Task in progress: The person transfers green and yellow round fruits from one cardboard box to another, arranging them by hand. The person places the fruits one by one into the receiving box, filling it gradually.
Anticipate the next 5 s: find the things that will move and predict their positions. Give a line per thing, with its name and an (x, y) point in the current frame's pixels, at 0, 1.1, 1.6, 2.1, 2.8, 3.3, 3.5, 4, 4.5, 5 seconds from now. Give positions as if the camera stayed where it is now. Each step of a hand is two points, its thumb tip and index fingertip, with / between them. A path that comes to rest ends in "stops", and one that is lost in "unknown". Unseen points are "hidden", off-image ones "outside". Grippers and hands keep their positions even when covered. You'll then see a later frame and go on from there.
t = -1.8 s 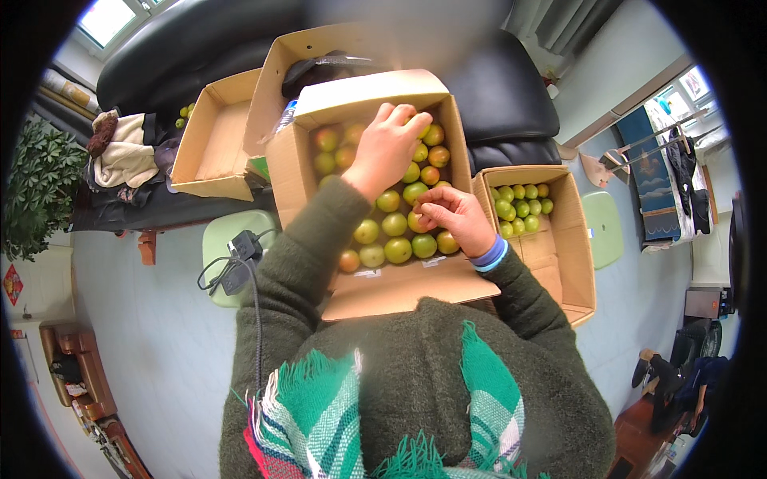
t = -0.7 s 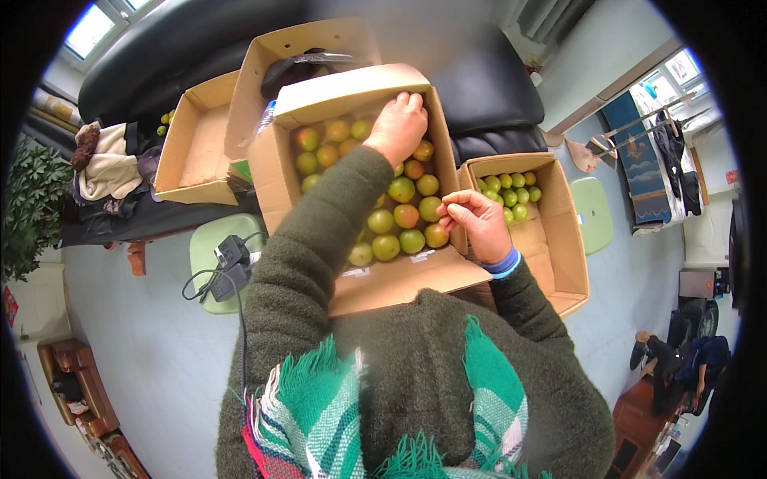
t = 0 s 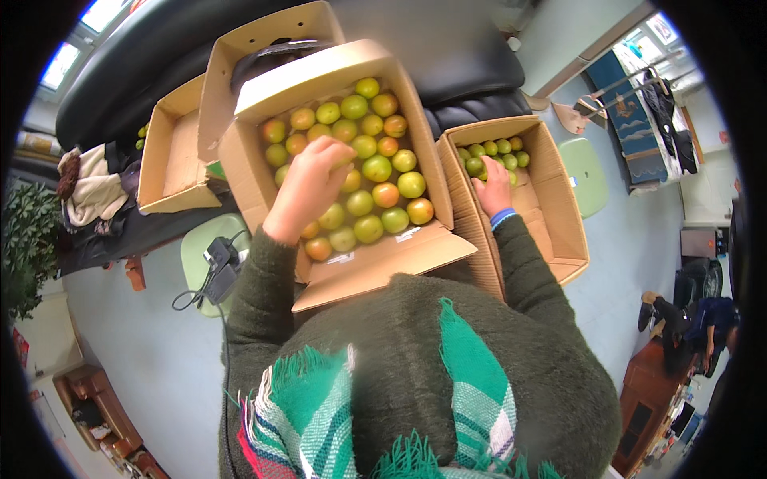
green tomato: hidden (336, 233) hidden hidden hidden hidden hidden hidden hidden (316, 263)
green tomato: hidden hidden hidden hidden hidden (383, 211) (353, 244) (341, 246) stops
left hand: (345, 165)/(348, 153) (339, 246)/(349, 221) (334, 264)/(341, 248) (340, 264)/(337, 244) (316, 266)/(320, 252) (315, 262)/(316, 254) (317, 268)/(316, 252) (334, 263)/(330, 239) (333, 260)/(326, 243) (323, 233)/(320, 215)
right hand: (474, 180)/(481, 157) (427, 181)/(416, 161) (480, 188)/(484, 181) (467, 199)/(476, 193) (475, 197)/(485, 197) (398, 216)/(396, 190) (362, 250)/(351, 228) (351, 250)/(344, 235) (498, 162)/(498, 159) (461, 164)/(457, 151)

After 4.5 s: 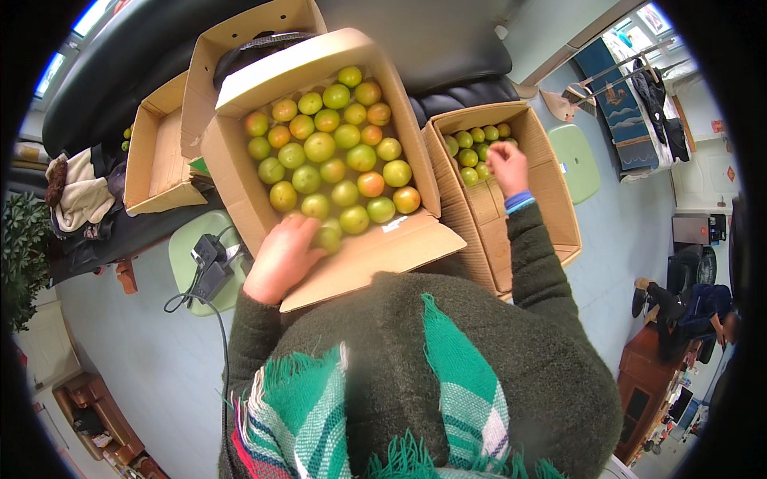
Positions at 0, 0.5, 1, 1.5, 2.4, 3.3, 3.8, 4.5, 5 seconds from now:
green tomato: hidden (462, 138) (450, 127) (297, 205) hidden hidden hidden hidden hidden
light green tomato: hidden hidden hidden hidden (496, 165) (397, 152) (350, 226) (352, 232) (352, 232)
left hand: (320, 253)/(312, 236) (308, 225)/(305, 207) (316, 212)/(319, 186) (307, 219)/(309, 192) (298, 237)/(300, 227) (295, 235)/(296, 224) (314, 241)/(317, 216) (316, 231)/(317, 210) (301, 223)/(300, 206)
right hand: (485, 149)/(486, 145) (449, 152)/(444, 139) (447, 148)/(453, 113) (363, 166)/(356, 153) (494, 175)/(497, 153) (408, 170)/(408, 137) (362, 237)/(347, 214) (484, 139)/(487, 134) (469, 186)/(477, 167)

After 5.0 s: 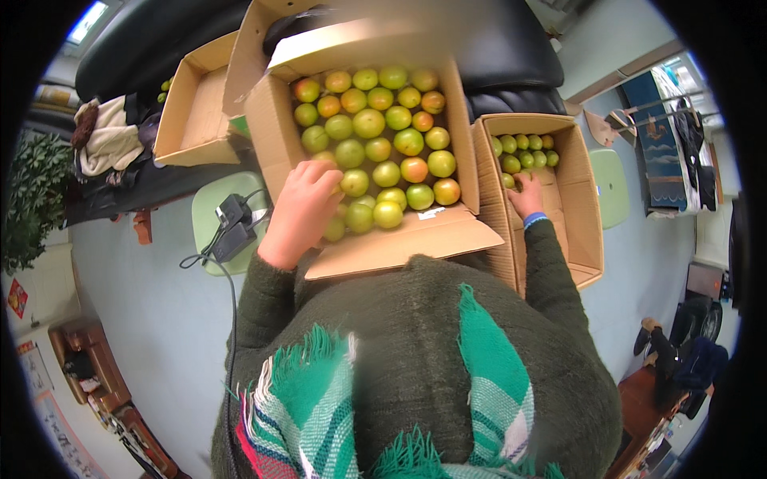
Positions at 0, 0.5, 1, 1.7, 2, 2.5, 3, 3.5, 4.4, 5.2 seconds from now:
yellow-green tomato: (508, 181) (516, 176) (382, 176) (376, 187) stops
yellow-green tomato: hidden (529, 183) (354, 186) (355, 193) (355, 192) hidden hidden hidden hidden hidden
orange-yellow tomato: hidden hidden hidden hidden hidden hidden hidden hidden (517, 156) (420, 207)
yellow-green tomato: hidden hidden hidden hidden hidden hidden hidden hidden (534, 154) (445, 195)
left hand: (337, 196)/(340, 178) (331, 195)/(335, 177) (360, 204)/(369, 162) (350, 211)/(358, 184) (353, 209)/(359, 181) (370, 202)/(383, 179) (362, 183)/(376, 172) (357, 182)/(368, 170) (383, 189)/(399, 162) (409, 218)/(431, 197)
right hand: (503, 191)/(515, 174) (510, 181)/(522, 172) (387, 192)/(388, 160) (385, 195)/(374, 176) (383, 195)/(379, 179) (528, 139)/(524, 133) (495, 175)/(504, 156) (492, 167)/(498, 153) (515, 176)/(526, 151) (448, 203)/(442, 186)

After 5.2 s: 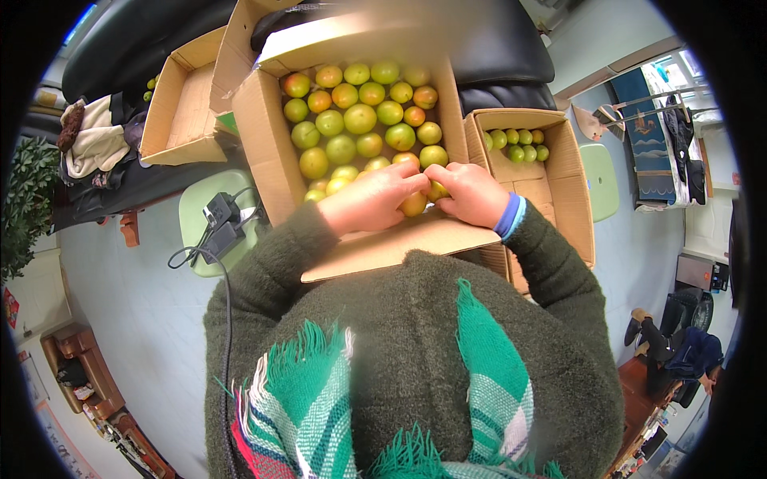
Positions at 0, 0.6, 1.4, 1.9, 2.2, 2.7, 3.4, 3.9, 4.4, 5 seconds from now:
large pale green tomato: hidden hidden (486, 142) (487, 135) (476, 139) (443, 151) (393, 172) stops
bright green tomato: hidden hidden hidden hidden hidden hidden (523, 152) (514, 153) (513, 157) (427, 167)
small pale green tomato: hidden hidden hidden hidden hidden hidden (538, 151) (526, 151) (499, 145) (435, 136)
left hand: (401, 213)/(424, 192) (409, 224)/(414, 197) (405, 213)/(421, 187) (380, 188)/(385, 169) (368, 176)/(371, 158) (368, 177)/(370, 160) (372, 195)/(384, 158) (364, 183)/(371, 150) (366, 183)/(373, 153) (381, 196)/(395, 166)
right hand: (440, 198)/(433, 181) (441, 205)/(440, 187) (504, 150)/(506, 146) (480, 147)/(474, 134) (476, 150)/(476, 139) (445, 174)/(445, 131) (437, 161)/(434, 144) (514, 157)/(528, 143) (503, 160)/(518, 147) (439, 181)/(426, 151)

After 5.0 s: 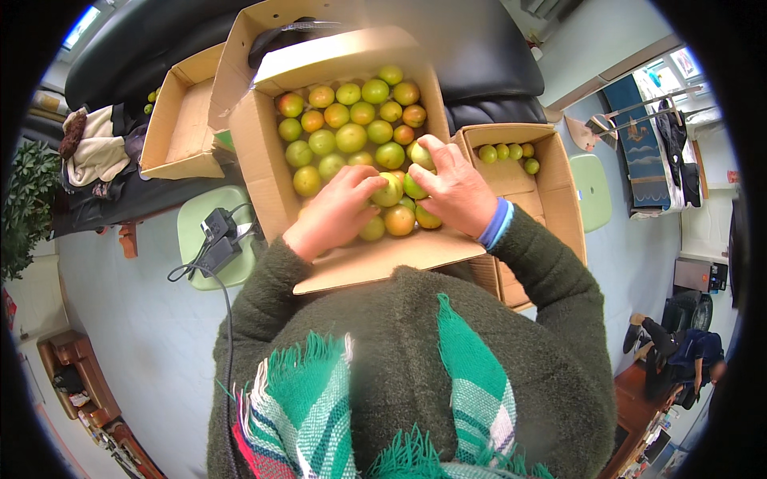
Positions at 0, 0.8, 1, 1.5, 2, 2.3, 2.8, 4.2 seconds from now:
small pale green tomato: (423, 153) (420, 167) (421, 171) (430, 166) stops
small yellow-green tomato: hidden hidden hidden hidden hidden hidden (524, 172) (364, 155)
small green tomato: hidden hidden hidden (537, 164) hidden hidden hidden (401, 164)
left hand: (372, 213)/(385, 183) (375, 212)/(386, 185) (375, 211)/(386, 184) (367, 209)/(383, 176) (363, 202)/(373, 176) (364, 202)/(373, 177) (366, 202)/(376, 177) (367, 169)/(360, 143)
right hand: (428, 198)/(416, 169) (433, 174)/(428, 168) (438, 175)/(434, 170) (462, 168)/(463, 158) (518, 166)/(524, 145) (524, 158)/(526, 149) (516, 180)/(528, 160) (404, 174)/(385, 150)

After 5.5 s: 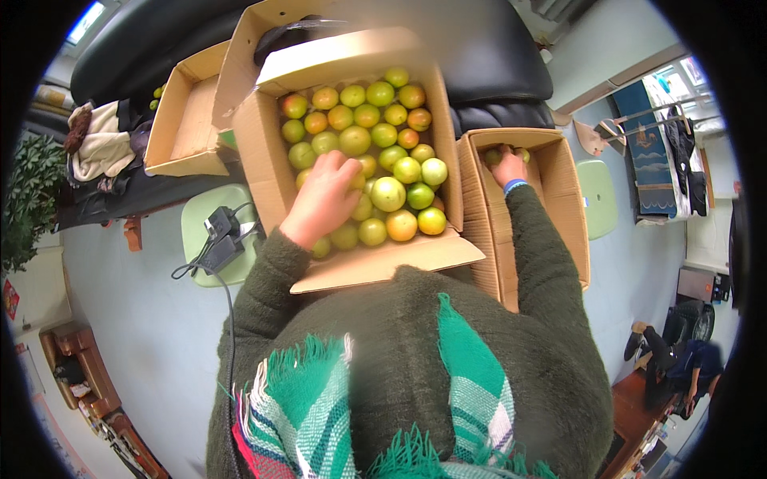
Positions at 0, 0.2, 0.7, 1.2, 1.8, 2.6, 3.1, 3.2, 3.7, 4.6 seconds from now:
yellow-green tomato: (493, 157) (493, 157) (508, 158) (389, 159) (384, 161) (365, 142) (381, 161) (381, 161) (381, 161) hidden
small yellow-green tomato: hidden hidden (522, 165) (395, 131) (396, 136) (350, 153) (332, 182) (326, 185) stops
light green tomato: (524, 156) (524, 156) (524, 156) (524, 156) (524, 156) (524, 156) (524, 156) (524, 156) (521, 155) (351, 160)
left hand: (355, 194)/(357, 170) (358, 191)/(359, 169) (357, 191)/(349, 171) (353, 193)/(350, 165) (370, 182)/(375, 155) (357, 166)/(366, 130) (331, 195)/(330, 168) (327, 197)/(324, 171) (309, 202)/(319, 170) (276, 172)/(280, 152)
right hand: (488, 162)/(502, 146) (487, 161)/(502, 144) (499, 162)/(514, 153) (396, 175)/(390, 142) (401, 155)/(394, 141) (361, 155)/(367, 122) (504, 142)/(503, 132) (524, 151)/(525, 146) (519, 160)/(525, 146) (369, 175)/(361, 142)

